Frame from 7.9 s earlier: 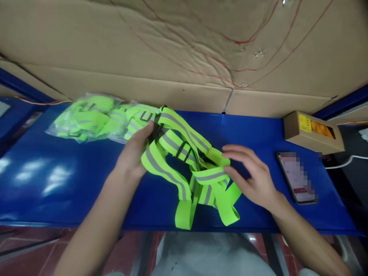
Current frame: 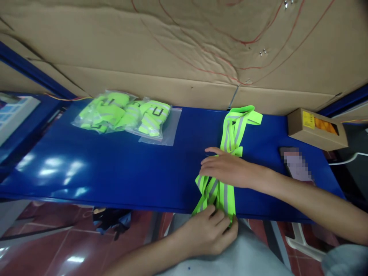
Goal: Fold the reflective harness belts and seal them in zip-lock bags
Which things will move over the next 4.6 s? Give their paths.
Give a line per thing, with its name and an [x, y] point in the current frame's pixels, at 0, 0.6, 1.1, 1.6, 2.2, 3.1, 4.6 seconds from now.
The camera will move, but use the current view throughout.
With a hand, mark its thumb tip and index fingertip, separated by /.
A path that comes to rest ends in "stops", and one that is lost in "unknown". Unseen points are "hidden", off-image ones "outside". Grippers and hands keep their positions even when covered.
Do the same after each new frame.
neon green reflective harness belt: [225, 159] [230, 161] [229, 160] [231, 156] [222, 155] [216, 154] [221, 149]
left hand: [232, 233]/[237, 222] [233, 228]/[236, 221] [240, 240]/[237, 220] [242, 244]/[237, 218] [242, 210]/[241, 208] [229, 171]/[229, 167] [241, 160]/[236, 155]
right hand: [208, 173]/[201, 178] [208, 162]/[206, 168] [218, 158]/[210, 148] [227, 148]/[225, 134] [228, 151]/[218, 142] [242, 208]/[220, 201] [234, 219]/[229, 211]

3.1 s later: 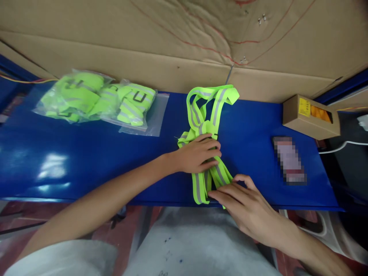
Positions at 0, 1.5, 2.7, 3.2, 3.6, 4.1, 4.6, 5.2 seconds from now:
neon green reflective harness belt: [206, 144] [212, 139] [213, 139] [217, 139] stops
left hand: [218, 162]/[220, 158] [232, 150]/[228, 145] [230, 146]/[227, 141] [235, 158]/[232, 151] [236, 153]/[232, 148] [232, 155]/[231, 154] [230, 151]/[230, 151] [227, 145]/[232, 143]
right hand: [230, 200]/[208, 194] [223, 209]/[218, 202] [214, 210]/[209, 189] [213, 192]/[204, 180] [208, 202]/[205, 175] [215, 197]/[212, 189] [215, 178]/[209, 166] [208, 188]/[208, 171]

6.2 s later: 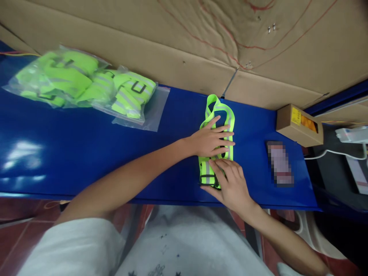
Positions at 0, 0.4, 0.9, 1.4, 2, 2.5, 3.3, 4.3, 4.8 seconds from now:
neon green reflective harness belt: [216, 150] [218, 164] [217, 158] [217, 160] [218, 166] [222, 169] [214, 170] [227, 155] [226, 149]
left hand: [228, 151]/[235, 147] [228, 152]/[235, 148] [226, 153]/[234, 148] [228, 151]/[231, 148] [230, 154]/[236, 138] [231, 157]/[239, 136] [228, 157]/[225, 153] [237, 139]/[229, 149] [222, 158]/[219, 125]
right hand: [202, 186]/[209, 164] [213, 204]/[212, 187] [215, 168]/[213, 160] [210, 189]/[211, 172] [212, 191]/[211, 179] [214, 177]/[219, 181] [206, 195]/[215, 165] [226, 149]/[227, 146] [219, 156]/[218, 128]

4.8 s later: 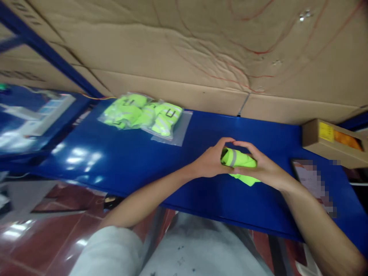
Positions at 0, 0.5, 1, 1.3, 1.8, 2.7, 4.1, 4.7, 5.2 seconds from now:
neon green reflective harness belt: [240, 164] [236, 168] [247, 148] [254, 147] [251, 147] [240, 165] [233, 170] [249, 155] [237, 170]
clear zip-lock bag: [179, 130] [179, 130] [191, 131] [192, 139] [198, 153] [205, 150] [212, 146] [207, 142] [213, 145]
bagged green harness with black buckle: [166, 120] [166, 120] [173, 123] [178, 118] [176, 115] stops
left hand: [237, 173]/[234, 141] [236, 168]/[243, 141] [202, 140]/[198, 138] [197, 131]/[195, 126] [216, 153]/[215, 151] [226, 152]/[219, 156] [222, 145]/[214, 143] [218, 169]/[211, 164] [219, 164]/[218, 164]
right hand: [234, 171]/[233, 145] [230, 164]/[229, 148] [248, 145]/[245, 137] [255, 142]/[252, 136] [250, 143]/[248, 137] [238, 165]/[230, 150] [233, 179]/[226, 157] [245, 156]/[242, 143] [238, 177]/[229, 159]

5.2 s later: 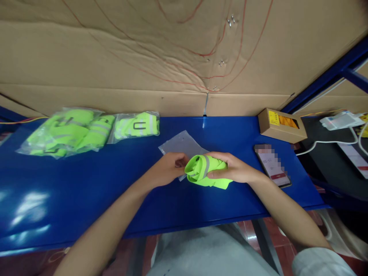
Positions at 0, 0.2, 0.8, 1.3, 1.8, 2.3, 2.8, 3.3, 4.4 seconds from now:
neon green reflective harness belt: [208, 171] [208, 170] [202, 174] [206, 169] [214, 163] [212, 160] [211, 165] [212, 162] [208, 154]
clear zip-lock bag: [183, 150] [187, 149] [193, 140] [186, 137] [182, 142] [174, 144] [180, 134] [184, 134] [190, 129]
left hand: [191, 170]/[191, 169] [193, 159]/[188, 164] [195, 155]/[190, 160] [189, 149]/[187, 152] [189, 159]/[194, 155] [196, 160]/[198, 159] [195, 159]/[198, 158] [200, 164]/[202, 162] [189, 160]/[186, 166]
right hand: [209, 179]/[199, 162] [209, 180]/[198, 158] [206, 187]/[194, 162] [202, 174]/[196, 159] [213, 156]/[204, 152] [208, 155]/[210, 137] [205, 165]/[207, 148] [206, 161]/[205, 153] [208, 150]/[208, 145]

